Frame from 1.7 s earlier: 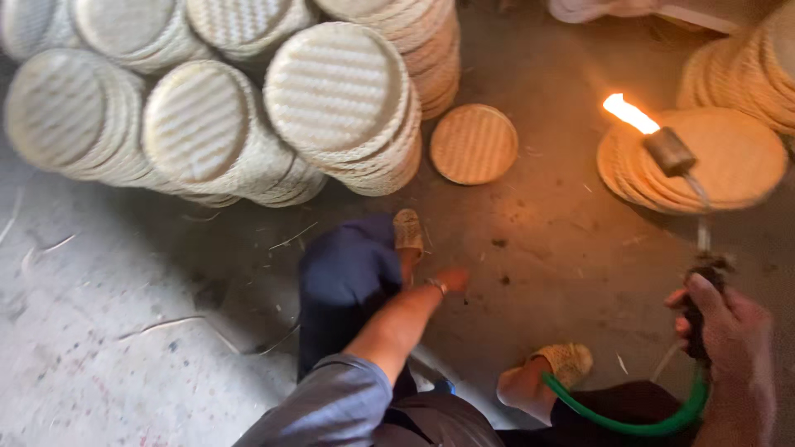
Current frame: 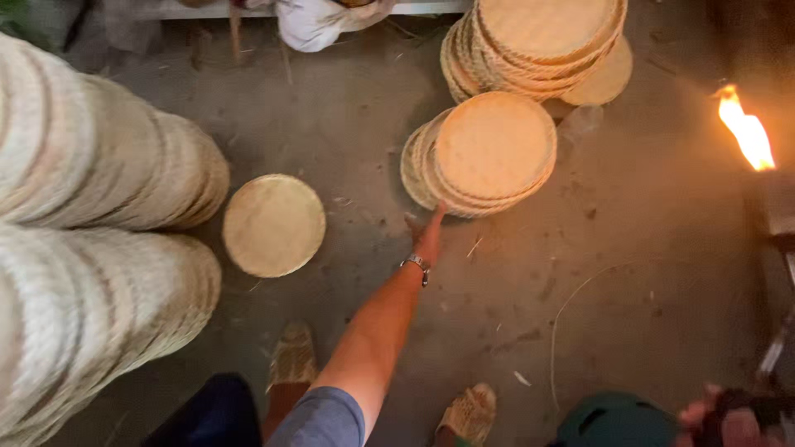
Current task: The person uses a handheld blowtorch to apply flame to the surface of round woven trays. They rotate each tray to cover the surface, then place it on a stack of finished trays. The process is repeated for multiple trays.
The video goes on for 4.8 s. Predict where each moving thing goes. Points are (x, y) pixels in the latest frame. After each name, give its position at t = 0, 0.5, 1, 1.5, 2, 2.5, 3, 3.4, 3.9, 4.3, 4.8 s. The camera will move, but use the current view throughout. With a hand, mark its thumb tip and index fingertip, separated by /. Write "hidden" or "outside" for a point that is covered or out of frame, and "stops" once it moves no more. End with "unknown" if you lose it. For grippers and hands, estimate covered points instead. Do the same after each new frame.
gas blowtorch with green hose: (780, 335) (772, 332) (763, 328) (754, 324) (752, 359) (730, 403) (592, 435) outside outside outside (453, 435)
round woven tray: (496, 145) (488, 137) (468, 176) (428, 313) (418, 344) (332, 338) outside outside outside outside (14, 303)
short stack of woven trays: (476, 158) (471, 147) (453, 184) (413, 312) (406, 336) stops
left hand: (442, 204)/(404, 219) (450, 180)/(409, 192) (429, 219)/(419, 218) (387, 339)/(340, 329) (377, 340)/(371, 327) (308, 296)/(306, 282) (141, 282)/(128, 258) (116, 263)/(106, 269) (86, 290)/(57, 259) (98, 276)/(81, 250) (127, 266)/(106, 238)

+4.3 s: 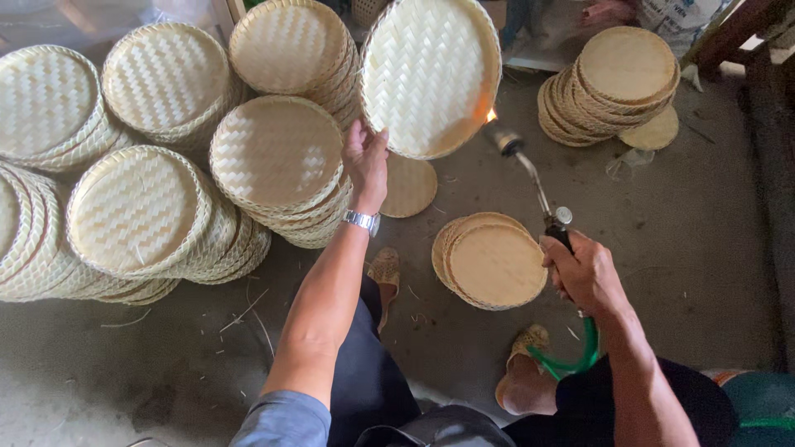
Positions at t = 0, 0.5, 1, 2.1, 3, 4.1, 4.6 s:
gas blowtorch with green hose: (547, 211) (572, 201) (586, 196) (580, 191) (578, 200) (546, 209) (575, 235)
round woven tray: (430, 75) (443, 85) (449, 100) (451, 141) (451, 155) (447, 173) (461, 139)
left hand: (385, 131)/(378, 119) (392, 133)/(384, 119) (394, 136)/(389, 121) (403, 140)/(401, 122) (407, 142)/(403, 126) (416, 148)/(415, 130) (400, 141)/(402, 127)
right hand: (546, 242)/(549, 264) (570, 235)/(573, 260) (585, 227)/(586, 253) (583, 217)/(582, 246) (583, 223)/(580, 251) (549, 238)/(549, 265) (560, 264)/(555, 282)

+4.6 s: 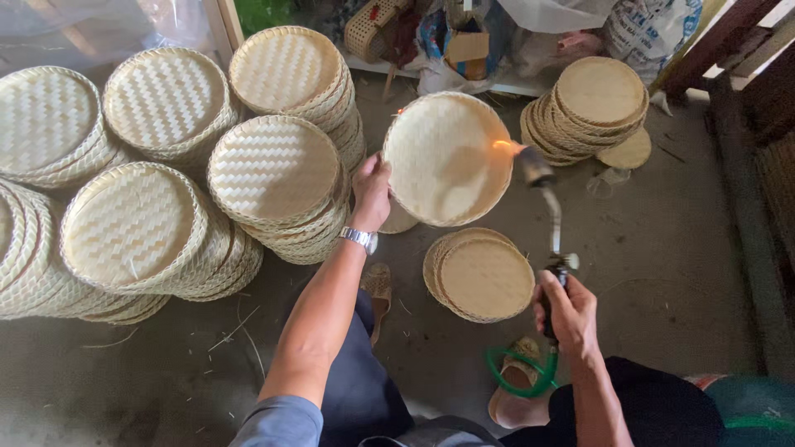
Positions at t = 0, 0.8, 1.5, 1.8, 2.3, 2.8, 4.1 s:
gas blowtorch with green hose: (555, 246) (607, 207) (567, 213) (556, 231) (502, 238) (535, 241) (523, 218)
round woven tray: (447, 159) (509, 194) (480, 271) (454, 220) (439, 205) (441, 199) (440, 178)
left hand: (390, 160)/(392, 148) (439, 204)/(427, 184) (441, 221)/(443, 218) (412, 203)/(411, 201) (402, 196)/(397, 187) (398, 194)/(393, 186) (389, 182)/(386, 177)
right hand: (543, 273)/(538, 291) (564, 234)/(575, 238) (553, 250)/(561, 256) (552, 260)/(549, 276) (513, 269)/(518, 288) (531, 266)/(533, 291) (532, 248)/(531, 271)

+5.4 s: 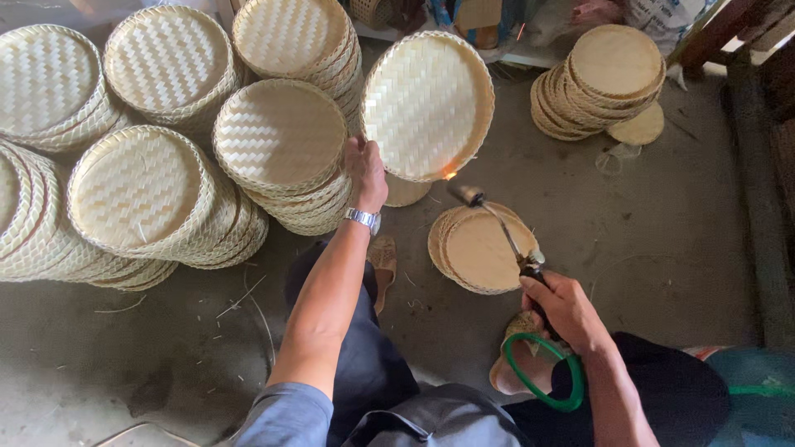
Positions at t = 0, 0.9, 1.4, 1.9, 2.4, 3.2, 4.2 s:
gas blowtorch with green hose: (517, 252) (530, 179) (609, 234) (582, 251) (542, 235) (549, 232) (496, 258)
round woven tray: (427, 107) (448, 135) (442, 178) (429, 197) (432, 183) (437, 167) (404, 124)
left hand: (372, 146)/(374, 144) (390, 143)/(392, 135) (421, 160)/(434, 145) (434, 173)/(444, 157) (420, 170)/(427, 159) (394, 147)/(402, 140) (355, 133)/(358, 124)
right hand: (530, 274)/(531, 299) (542, 213)/(542, 236) (610, 265)/(600, 282) (584, 283)/(580, 302) (543, 264)/(541, 287) (550, 258)/(544, 279) (509, 286)/(514, 309)

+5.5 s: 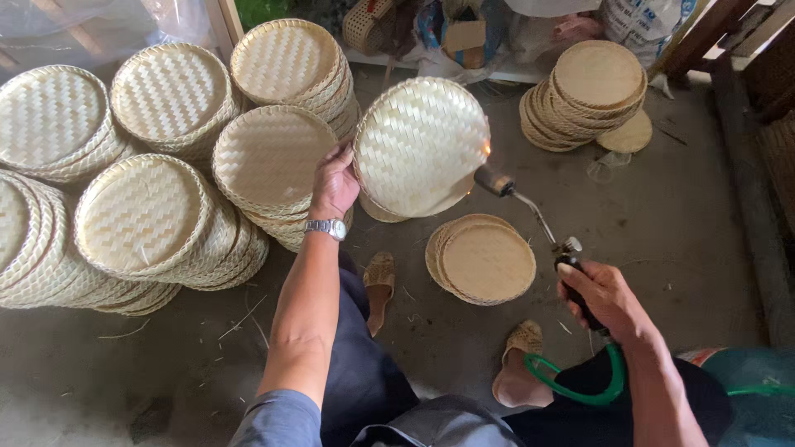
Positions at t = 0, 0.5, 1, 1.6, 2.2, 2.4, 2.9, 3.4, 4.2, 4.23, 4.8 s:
gas blowtorch with green hose: (553, 241) (563, 224) (566, 235) (527, 239) (523, 234) (496, 264) (531, 247) (589, 224) (587, 240) (590, 242) (619, 273)
round woven tray: (421, 147) (426, 168) (423, 180) (427, 188) (438, 177) (432, 167) (424, 171) (423, 189) (393, 183) (392, 183) (385, 193)
left hand: (350, 149)/(353, 137) (365, 155)/(371, 147) (378, 161)/(387, 155) (395, 167)/(403, 161) (390, 163)/(396, 155) (382, 158)/(387, 151) (374, 163)/(380, 156) (419, 210)/(422, 203) (404, 230)/(407, 227) (403, 230)/(405, 226) (398, 236)/(398, 232)
right hand: (567, 264)/(565, 288) (574, 254)/(569, 277) (579, 261)/(569, 278) (543, 262)/(542, 287) (532, 263)/(531, 285) (514, 287)/(521, 312) (536, 277)/(540, 302) (594, 254)/(592, 278) (598, 274)/(600, 289) (601, 277)/(603, 290) (618, 314)/(624, 322)

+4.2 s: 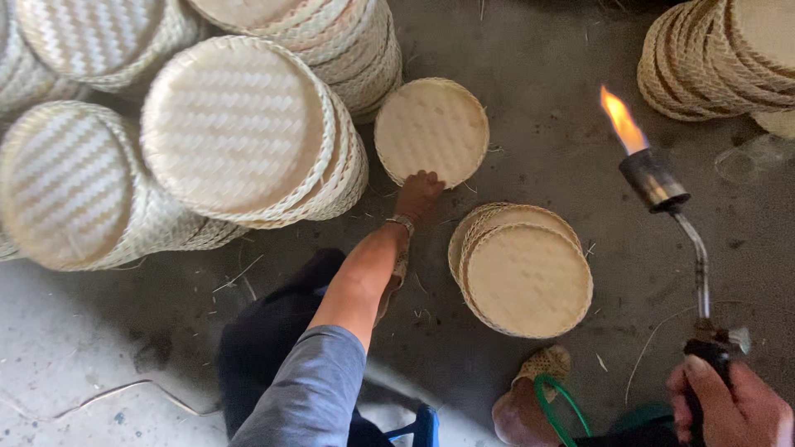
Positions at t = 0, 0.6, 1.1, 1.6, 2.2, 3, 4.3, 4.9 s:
gas blowtorch with green hose: (703, 304) (724, 330) (689, 303) (687, 298) (739, 345) (599, 371) (681, 360) (674, 342)
round woven tray: (431, 133) (423, 140) (424, 161) stops
round woven tray: (528, 281) (528, 281) (528, 281) (527, 284) (540, 219) (441, 123) (471, 189) (465, 219)
left hand: (436, 193)/(440, 189) (431, 194)/(432, 189) (468, 235)/(470, 209) (471, 256)/(469, 240) (466, 205)/(466, 183) (391, 158)/(388, 133) (394, 152)/(400, 123) (398, 159)/(400, 132)
right hand: (697, 363)/(691, 379) (696, 384)/(700, 395) (683, 366)/(682, 381) (674, 348)/(671, 379) (714, 398)/(687, 419) (588, 421)/outside (678, 408)/(661, 444) (673, 391)/(655, 426)

